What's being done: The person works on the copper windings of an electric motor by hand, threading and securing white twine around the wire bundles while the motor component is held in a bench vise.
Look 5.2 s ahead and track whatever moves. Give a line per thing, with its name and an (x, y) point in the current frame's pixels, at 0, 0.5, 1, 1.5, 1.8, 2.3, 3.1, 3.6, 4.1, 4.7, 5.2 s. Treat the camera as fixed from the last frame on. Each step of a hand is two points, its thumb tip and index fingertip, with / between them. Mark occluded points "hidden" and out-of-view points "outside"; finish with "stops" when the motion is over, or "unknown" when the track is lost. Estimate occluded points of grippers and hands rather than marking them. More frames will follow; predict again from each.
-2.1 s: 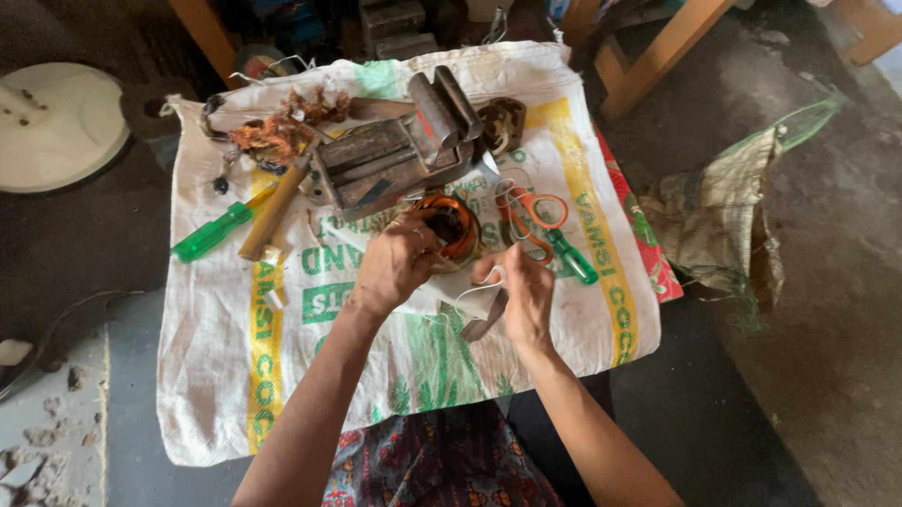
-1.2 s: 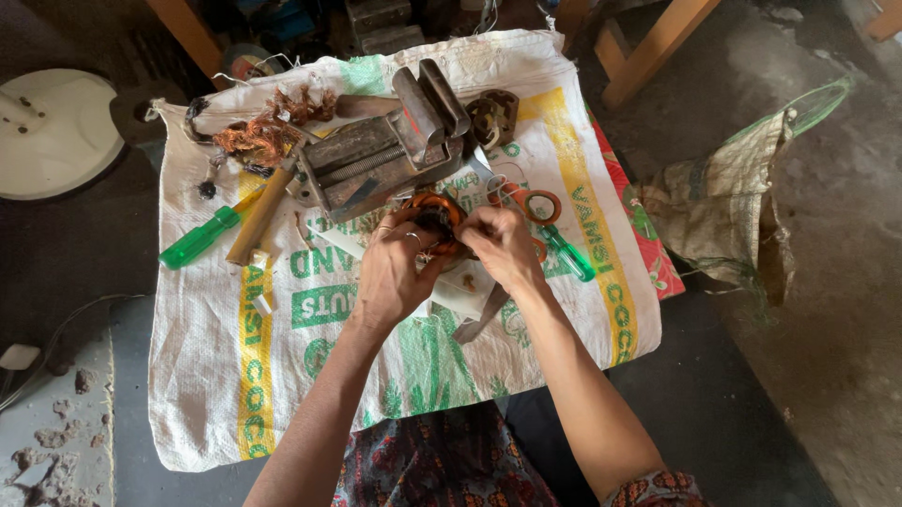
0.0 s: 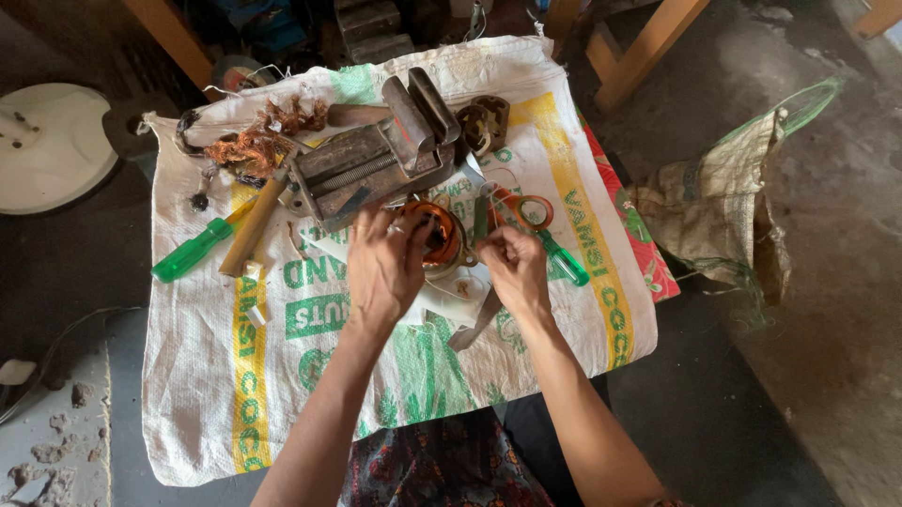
white twine: (462, 256) (455, 259) (440, 275) (440, 275) (440, 275) (440, 275) (440, 275) (440, 275) (440, 275) (440, 275) hidden
pale green insulation strip: (479, 218) (479, 233) (477, 219) (466, 223) (469, 214) (458, 218) hidden hidden hidden hidden (460, 229)
left hand: (423, 229)/(424, 215) (432, 217)/(450, 212) (437, 202)/(447, 205) (431, 195)/(445, 213) (431, 195)/(443, 213) (428, 192)/(441, 219) (444, 209)/(442, 208) (434, 208)/(441, 204) (429, 207)/(438, 203) (431, 202)/(435, 197) (443, 276)/(419, 187)
right hand: (486, 244)/(482, 247) (485, 256)/(481, 266) (475, 243)/(470, 255) (466, 246)/(464, 257) (463, 240)/(463, 252) (455, 241)/(456, 252) (450, 246)/(453, 245) (455, 209)/(470, 219) (457, 212)/(461, 224) (459, 213)/(459, 224) (470, 210)/(472, 216)

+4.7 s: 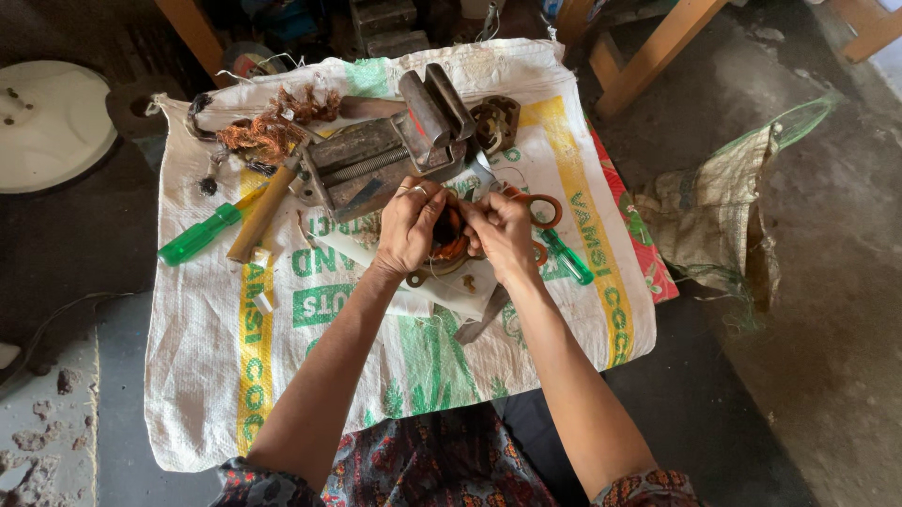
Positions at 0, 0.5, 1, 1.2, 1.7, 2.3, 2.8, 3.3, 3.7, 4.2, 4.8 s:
left hand: (441, 195)/(444, 191) (449, 269)/(429, 181) (450, 267)/(432, 192) (450, 264)/(432, 192) (451, 262)/(437, 191) (449, 255)/(436, 197) (452, 261)/(434, 188) (455, 263)/(434, 190) (449, 260)/(430, 185) (447, 263)/(440, 212) (445, 263)/(440, 214)
right hand: (465, 208)/(466, 219) (477, 205)/(479, 211) (472, 222)/(479, 230) (473, 223)/(482, 233) (473, 222)/(477, 227) (459, 222)/(468, 219) (461, 218)/(462, 222) (455, 218)/(459, 225) (464, 236)/(459, 222) (462, 245)/(457, 237) (461, 240)/(457, 236)

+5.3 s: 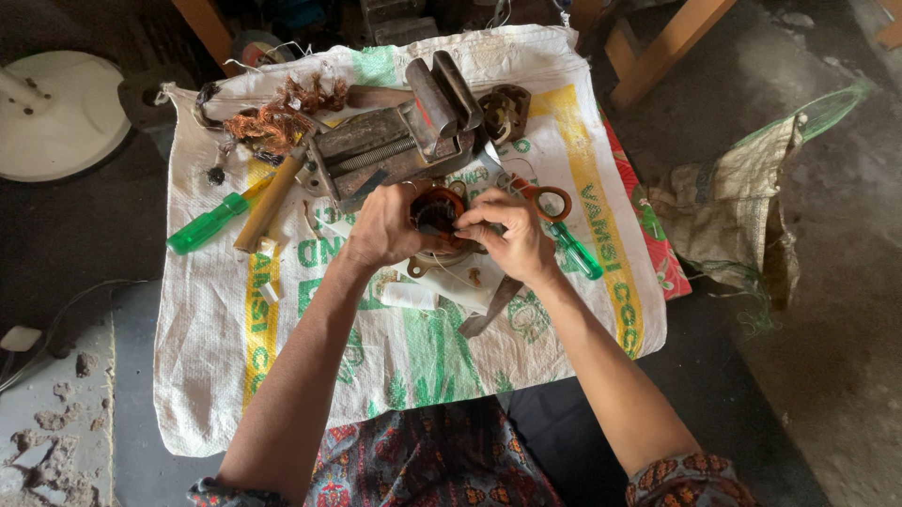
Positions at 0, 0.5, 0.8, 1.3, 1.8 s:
right hand: (461, 231)/(459, 224) (463, 229)/(460, 226) (461, 232)/(458, 225) (469, 226)/(464, 222) (496, 219)/(493, 216)

